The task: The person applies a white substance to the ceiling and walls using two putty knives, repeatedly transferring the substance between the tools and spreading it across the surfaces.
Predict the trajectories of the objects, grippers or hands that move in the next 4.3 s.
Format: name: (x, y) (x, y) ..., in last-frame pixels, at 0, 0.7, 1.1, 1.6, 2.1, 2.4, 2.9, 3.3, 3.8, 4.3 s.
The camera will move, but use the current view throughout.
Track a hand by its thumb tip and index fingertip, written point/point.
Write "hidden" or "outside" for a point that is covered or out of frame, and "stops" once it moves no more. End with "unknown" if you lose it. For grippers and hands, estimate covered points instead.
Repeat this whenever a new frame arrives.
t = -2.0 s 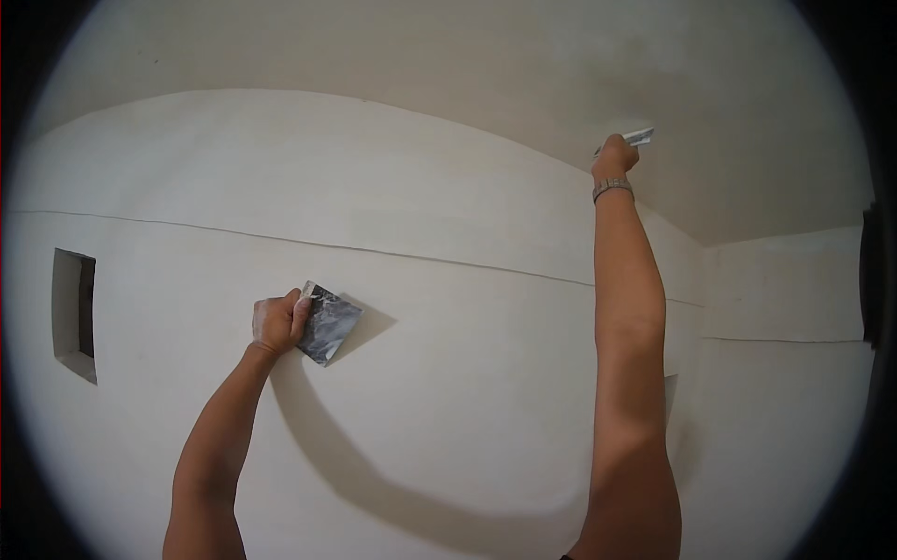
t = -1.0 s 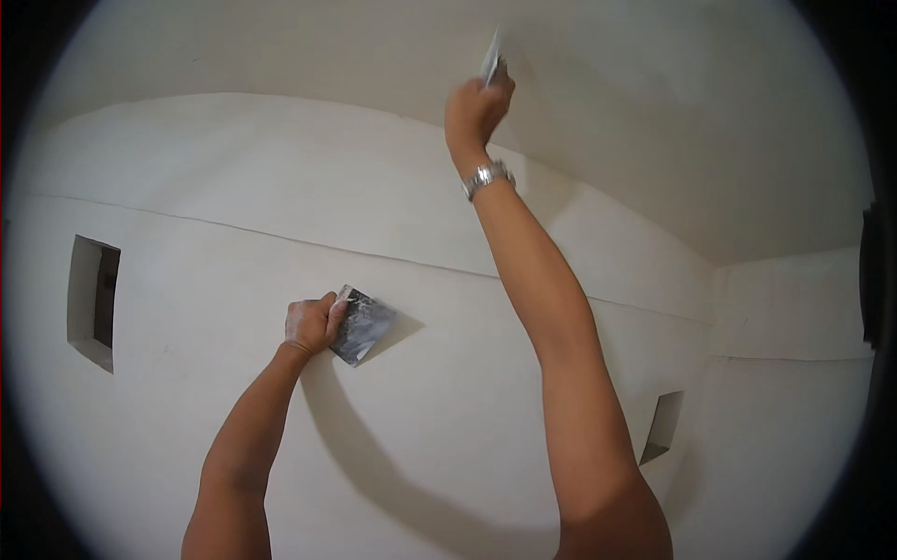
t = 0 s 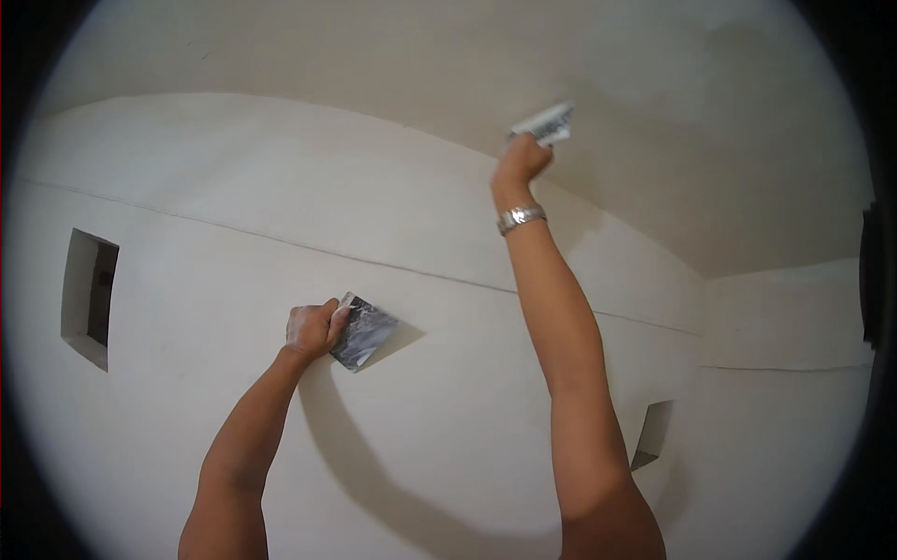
wide metal putty knife: (360, 332) (365, 328) (366, 328) (364, 329) (369, 328) (362, 327) (369, 328) (299, 439) outside outside
wide metal putty knife: (542, 127) (624, 125) (564, 80) (570, 133) (516, 77) (518, 125) (534, 76) (555, 163) (455, 72) outside
left hand: (345, 309)/(332, 319) (350, 305)/(337, 315) (351, 305)/(340, 315) (349, 306)/(336, 316) (353, 307)/(341, 316) (348, 306)/(336, 314) (355, 302)/(343, 311) (274, 423)/(280, 445) outside outside
right hand: (527, 136)/(529, 130) (601, 128)/(615, 124) (530, 83)/(554, 88) (552, 138)/(560, 137) (479, 92)/(519, 93) (501, 133)/(512, 132) (502, 78)/(509, 80) (534, 160)/(536, 157) (446, 100)/(459, 91) outside

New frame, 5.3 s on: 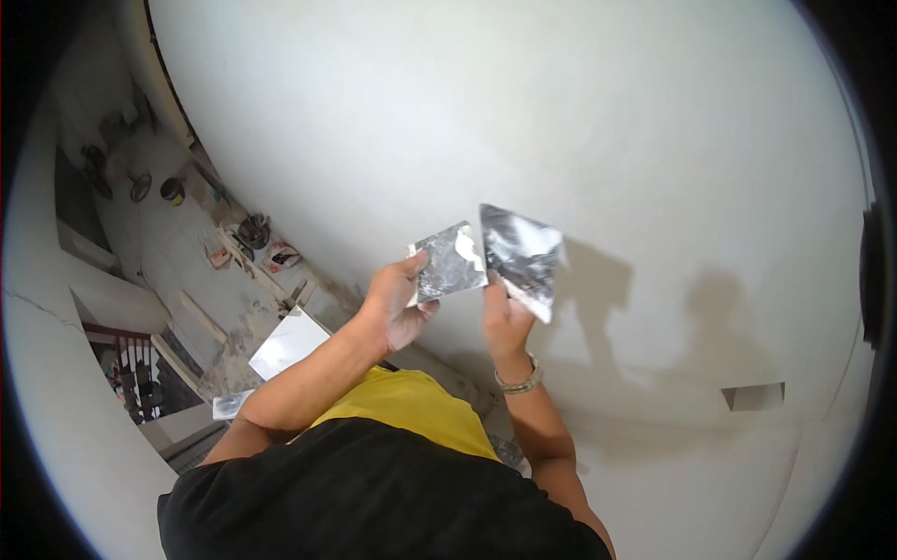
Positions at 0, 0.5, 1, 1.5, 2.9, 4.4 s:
wide metal putty knife: (447, 262) (470, 208) (543, 268) outside outside outside
wide metal putty knife: (521, 259) (552, 300) (587, 331) (742, 421) hidden hidden
left hand: (422, 252)/(437, 258) (457, 224)/(455, 201) (525, 281)/(519, 284) outside outside outside
right hand: (493, 279)/(497, 247) (562, 310)/(561, 288) (605, 338)/(597, 324) (720, 433)/(745, 417) unknown

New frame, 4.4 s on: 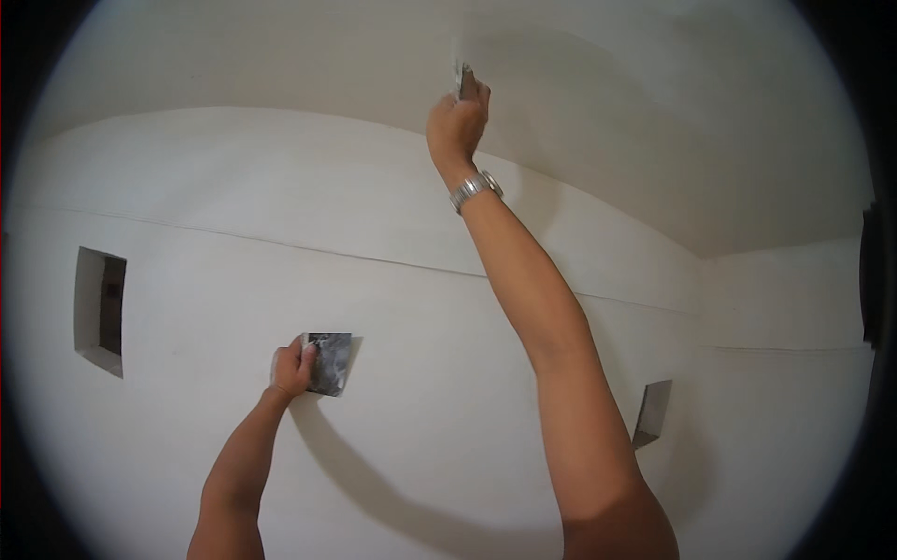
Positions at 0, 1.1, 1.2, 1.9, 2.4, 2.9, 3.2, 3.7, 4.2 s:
wide metal putty knife: (467, 83) (675, 118) (676, 120) (696, 124) (628, 48) (485, 88) (585, 95) (465, 59) (550, 133)
right hand: (469, 96)/(491, 81) (652, 126)/(657, 126) (660, 114)/(660, 111) (679, 131)/(682, 128) (592, 63)/(615, 67) (467, 103)/(485, 94) (562, 102)/(577, 100) (452, 83)/(481, 77) (536, 128)/(537, 131)

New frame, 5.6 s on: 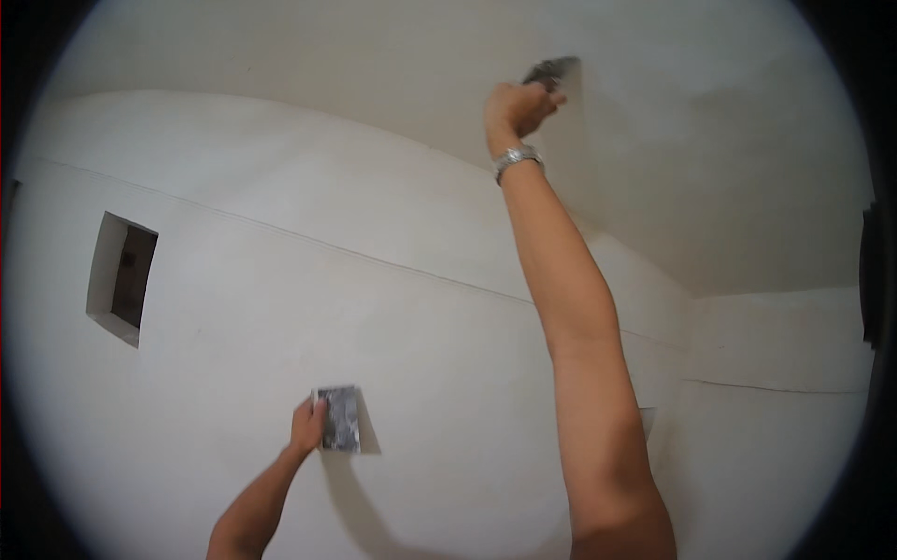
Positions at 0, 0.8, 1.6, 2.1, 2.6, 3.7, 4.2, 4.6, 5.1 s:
wide metal putty knife: (338, 419) (338, 363) (288, 537) outside outside outside outside outside outside
wide metal putty knife: (549, 74) (365, 347) (323, 487) outside outside outside outside outside outside
left hand: (321, 402)/(324, 406) (324, 357)/(326, 360) (273, 543)/(265, 548) outside outside outside outside outside outside
right hand: (521, 89)/(544, 87) (369, 351)/(350, 334) (342, 476)/(320, 481) outside outside outside outside outside outside

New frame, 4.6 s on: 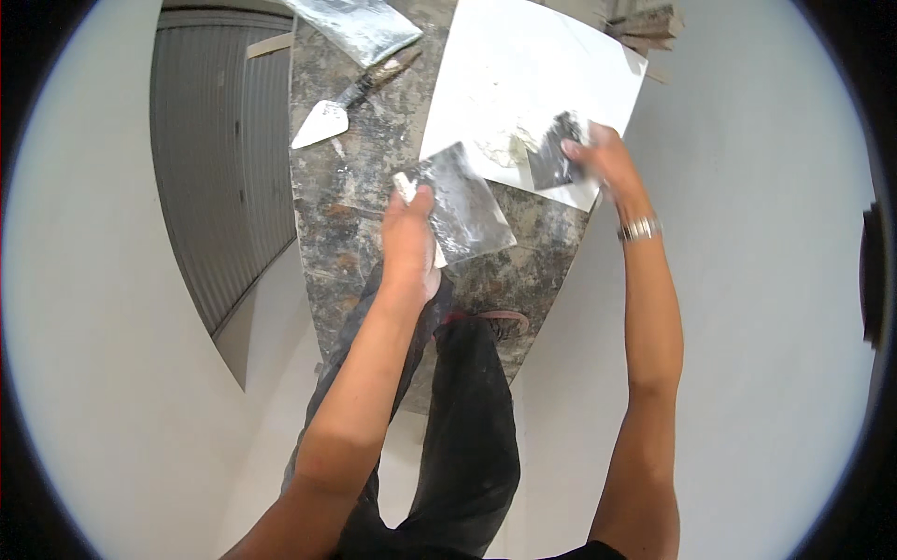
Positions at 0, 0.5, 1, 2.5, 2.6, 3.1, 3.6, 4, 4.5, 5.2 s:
wide metal putty knife: (460, 204) (476, 193) (427, 168) (617, 374) (665, 449) hidden hidden hidden hidden hidden
wide metal putty knife: (556, 153) (563, 181) (521, 50) (686, 380) (726, 452) hidden hidden hidden hidden hidden
left hand: (423, 185)/(427, 177) (433, 174)/(453, 165) (375, 160)/(403, 146) (613, 330)/(636, 329) (686, 413)/(699, 399) unknown
right hand: (561, 140)/(562, 132) (579, 221)/(540, 197) (534, 57)/(525, 52) (665, 411)/(673, 391) (700, 472)/(715, 471) unknown

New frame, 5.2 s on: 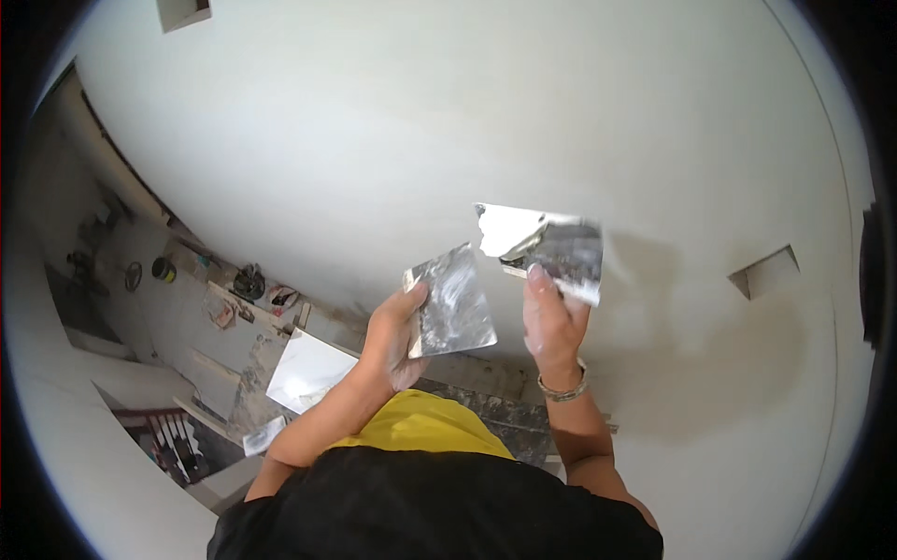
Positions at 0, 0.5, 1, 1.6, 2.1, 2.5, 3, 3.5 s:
wide metal putty knife: (450, 301) (470, 291) (505, 303) (494, 287) (515, 330) (440, 315) (477, 323) (496, 311)
wide metal putty knife: (542, 251) (527, 287) (554, 306) (538, 310) (543, 313) (556, 281) (537, 326) (569, 271)
left hand: (421, 286)/(441, 278) (431, 269)/(450, 256) (473, 286)/(494, 279) (463, 313)/(473, 295) (509, 359)/(515, 348) (427, 336)/(430, 320) (457, 309)/(473, 291) (461, 306)/(478, 287)
right hand: (541, 280)/(554, 247) (517, 316)/(520, 274) (542, 312)/(548, 277) (566, 303)/(547, 288) (555, 300)/(538, 296) (578, 286)/(558, 272) (538, 358)/(529, 315) (555, 293)/(552, 271)

